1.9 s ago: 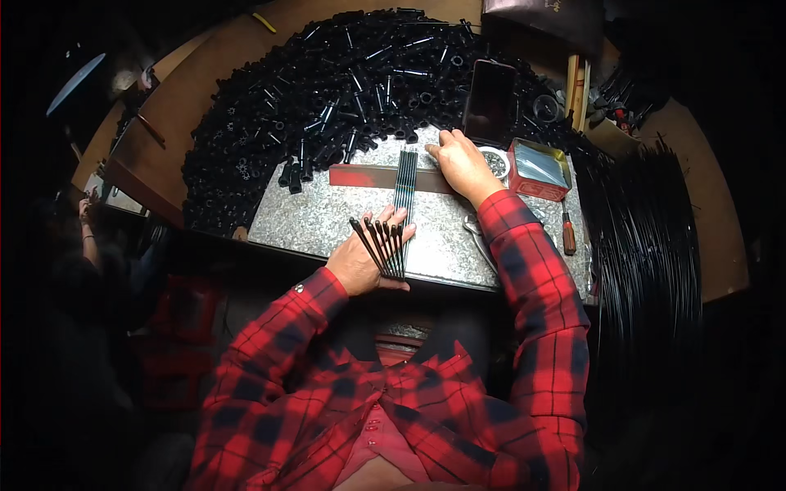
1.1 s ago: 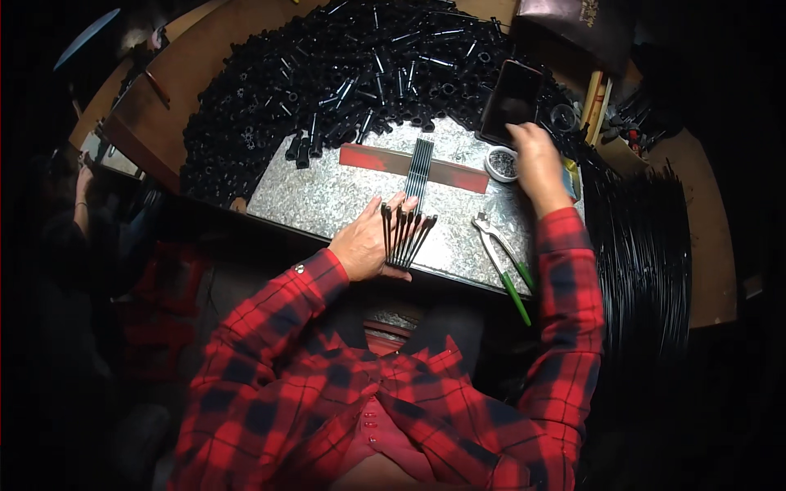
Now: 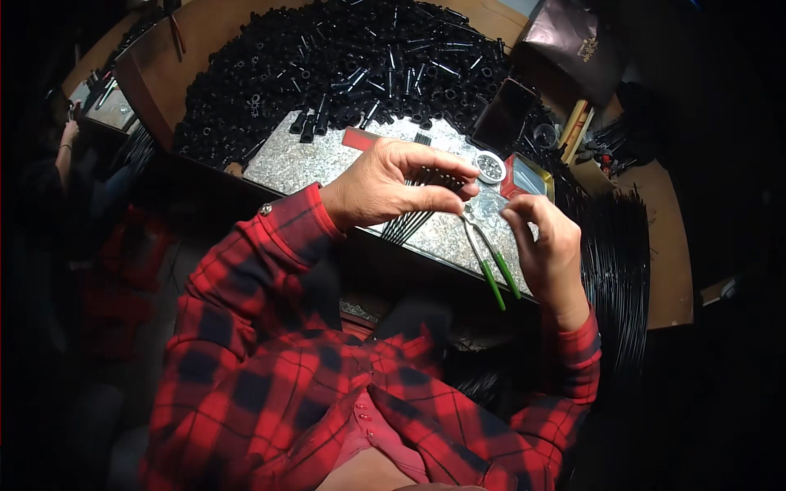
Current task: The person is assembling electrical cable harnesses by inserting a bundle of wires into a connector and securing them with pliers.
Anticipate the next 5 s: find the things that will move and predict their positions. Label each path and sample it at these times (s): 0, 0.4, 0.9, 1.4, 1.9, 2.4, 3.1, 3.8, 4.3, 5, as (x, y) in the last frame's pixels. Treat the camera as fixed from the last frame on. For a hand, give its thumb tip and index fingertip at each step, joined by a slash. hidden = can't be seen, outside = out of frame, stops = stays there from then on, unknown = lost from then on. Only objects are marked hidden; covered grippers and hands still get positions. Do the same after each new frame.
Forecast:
bundle of thin black rods: (414, 216) (417, 220) (410, 222) (411, 228) (412, 234) (411, 237) (413, 237) (418, 213) (372, 236) (438, 244)
thin silver tie wire: hidden hidden (472, 176) (472, 200) (476, 192) (468, 215) hidden hidden hidden hidden
left hand: (455, 207)/(477, 173) (458, 194)/(470, 186) (451, 198)/(461, 190) unknown
right hand: (517, 203)/(525, 202) (554, 158)/(563, 163) (508, 206)/(502, 188) (498, 226)/(485, 200) (503, 225)/(490, 202) (501, 232)/(487, 212) (453, 227)/(452, 208) (667, 147)/(659, 121) (418, 245)/(387, 236) (398, 260)/(403, 256)

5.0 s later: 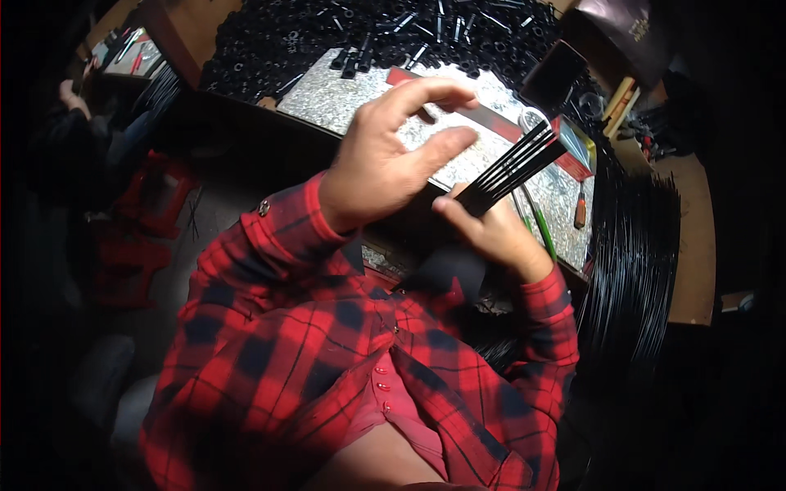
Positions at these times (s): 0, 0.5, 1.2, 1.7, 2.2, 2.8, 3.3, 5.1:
bundle of thin black rods: (485, 190) (453, 212) (426, 240) (417, 231) (427, 236) (431, 232) (434, 229) (418, 234)
left hand: (459, 126)/(467, 99) (515, 169)/(535, 131) (456, 171)/(459, 120) (439, 163)/(447, 155) (379, 87)/(364, 68) (303, 60)/(297, 54) (355, 95)/(355, 89) (423, 139)/(441, 127)
right hand: (443, 202)/(447, 200) (419, 232)/(418, 229) (431, 189)/(427, 189) (435, 192)/(429, 188) (439, 194)/(434, 199) unknown

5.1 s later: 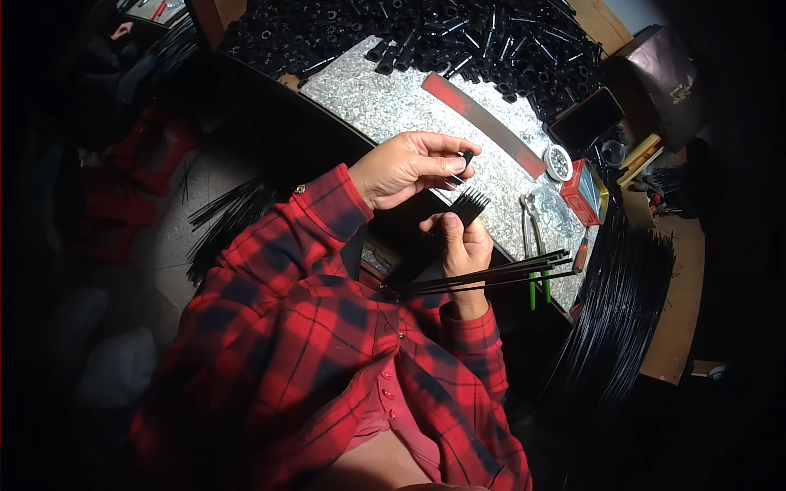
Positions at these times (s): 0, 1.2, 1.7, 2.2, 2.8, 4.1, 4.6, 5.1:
small black plastic hub with stem: (462, 166) (459, 166) (461, 171) (464, 177) (465, 183) (456, 187) (456, 183) (460, 182)
left hand: (456, 161)/(475, 152) (456, 161)/(474, 150) (456, 164)/(473, 154) (459, 170)/(477, 161) (446, 197)/(469, 187) (441, 204)/(459, 190) (443, 184)/(463, 191) (451, 191)/(465, 197)
right hand: (449, 213)/(436, 217) (446, 210)/(433, 217) (447, 211)/(433, 216) (444, 211)/(432, 215) (446, 213)/(435, 216) (429, 223)/(428, 229) (429, 217)/(428, 230) (431, 214)/(426, 222)

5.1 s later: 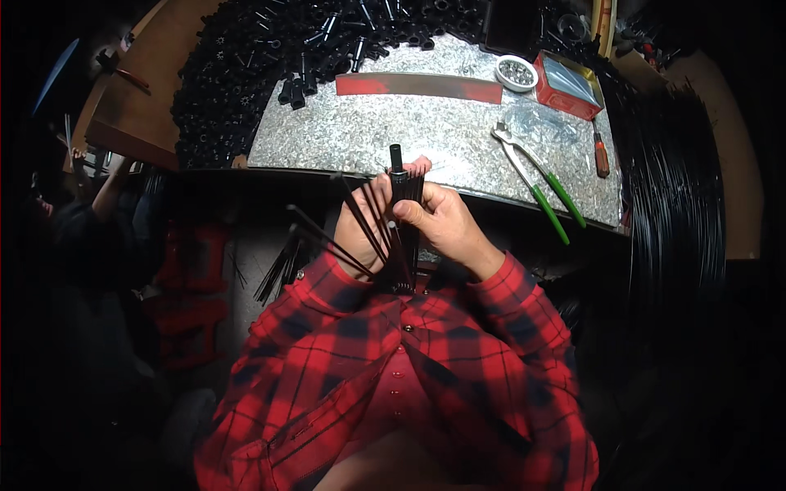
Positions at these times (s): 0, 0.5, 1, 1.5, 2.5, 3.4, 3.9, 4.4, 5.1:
bundle of thin black rods: (400, 239) (392, 236) (408, 224) (409, 231) (421, 243) (428, 252) (426, 256) (410, 244) (399, 239)
small black plastic hub with stem: (397, 163) (398, 158) (421, 157) (425, 157) (432, 160) (432, 166) (429, 172) (418, 173) (404, 177)
black plastic flanged sleeve: hidden hidden hidden (440, 52) (434, 125) (423, 137) (427, 141) (427, 139) (409, 138)
left hand: (388, 179)/(416, 173) (381, 164)/(418, 158) (405, 163)/(440, 163) (406, 164)/(443, 159) (418, 175)/(452, 187) (424, 177)/(453, 197) (422, 179)/(449, 201) (407, 176)/(441, 178) (386, 179)/(426, 179)
right hand: (391, 208)/(398, 216) (470, 193)/(478, 191) (429, 48)/(430, 42) (439, 52)/(431, 32) (422, 131)/(425, 91) (422, 146)/(420, 103) (425, 150)/(416, 115) (418, 179)/(419, 135) (403, 195)/(414, 171)

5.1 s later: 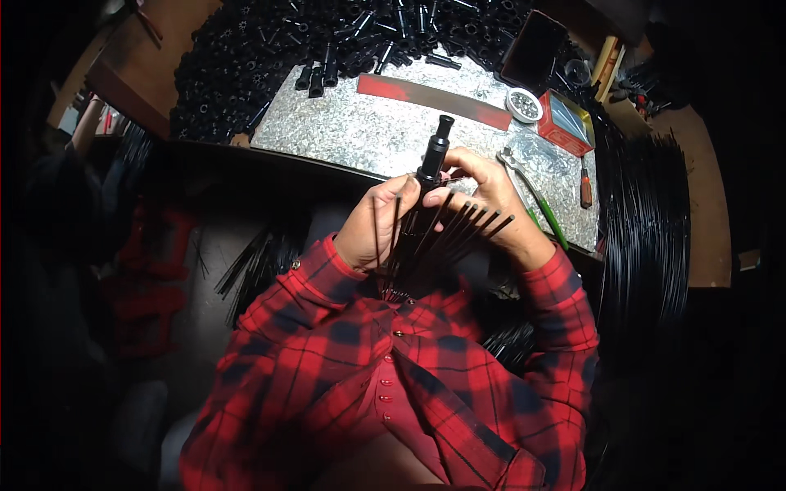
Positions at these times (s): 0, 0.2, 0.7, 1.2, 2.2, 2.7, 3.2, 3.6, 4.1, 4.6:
bundle of thin black rods: (414, 239) (409, 241) (402, 242) (402, 240) (376, 224) (340, 230) (339, 237) (348, 231) (333, 228) (336, 233)
small black plastic hub with stem: (426, 182) (418, 178) (407, 182) (407, 181) (382, 165) (341, 169) (329, 181) (337, 164) (307, 177) (310, 190)
black plastic flanged sleeve: (437, 146) (426, 144) (413, 147) (409, 149) (378, 126) (333, 136) (318, 146) (326, 135) (288, 144) (296, 160)
thin silver tie wire: hidden hidden (438, 185) hidden hidden (357, 176) (355, 178) (351, 155) (327, 171) (329, 177)
left hand: (411, 180)/(444, 187) (410, 175)/(440, 175) (394, 180)/(427, 172) (403, 190)/(432, 174) (338, 164)/(368, 143) (345, 178)/(337, 155) (332, 193)/(332, 168) (353, 180)/(341, 146) (323, 177)/(308, 157) (332, 187)/(321, 175)
right hand: (425, 198)/(436, 177) (422, 196)/(432, 196) (414, 201)/(412, 224) (415, 204)/(414, 227) (381, 190)/(395, 197) (346, 199)/(360, 201) (338, 207)/(354, 216) (343, 184)/(360, 196) (327, 197)/(337, 201) (332, 206)/(340, 198)

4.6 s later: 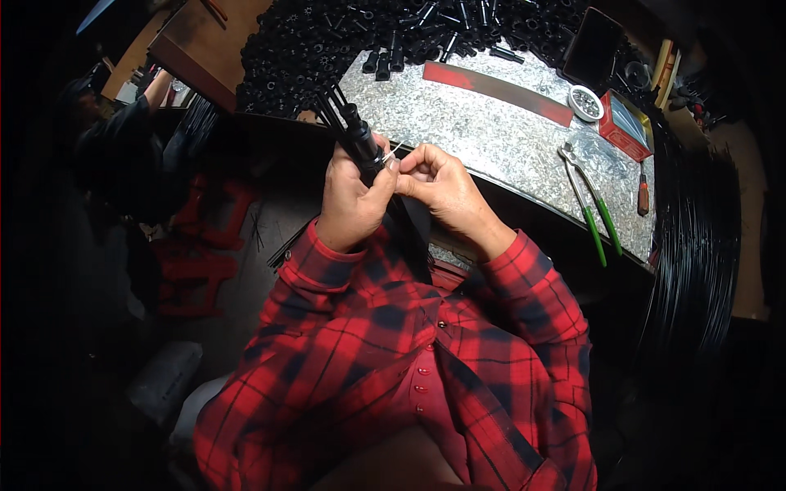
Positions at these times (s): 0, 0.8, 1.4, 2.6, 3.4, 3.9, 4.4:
bundle of thin black rods: (393, 206) (384, 176) (396, 199) (414, 204) (429, 207) (429, 207) (419, 202)
small black plastic hub with stem: (371, 163) (382, 176) (392, 186) (417, 194) (431, 200) (431, 198) (421, 193)
black plastic flanged sleeve: (360, 134) (344, 126) (380, 155) (412, 168) (439, 176) (437, 168) (422, 167)
green-handled pliers: (587, 198) (578, 189) (518, 178) (480, 247) (500, 232) (498, 235) (506, 239)
thin silver tie wire: (391, 153) (404, 161) (416, 168) (434, 196) (451, 200) (451, 196) (441, 198)
left hand: (393, 162)/(383, 149) (396, 159)/(391, 155) (432, 217)/(412, 170) (452, 243)/(450, 182) (472, 248)/(460, 197) (472, 248)/(451, 188) (451, 248)/(445, 176)
right hand: (391, 181)/(400, 176) (575, 206)/(590, 208) (550, 190)/(566, 178) (495, 274)/(495, 252) (518, 258)/(522, 213) (528, 264)/(525, 238) (529, 256)/(546, 247)

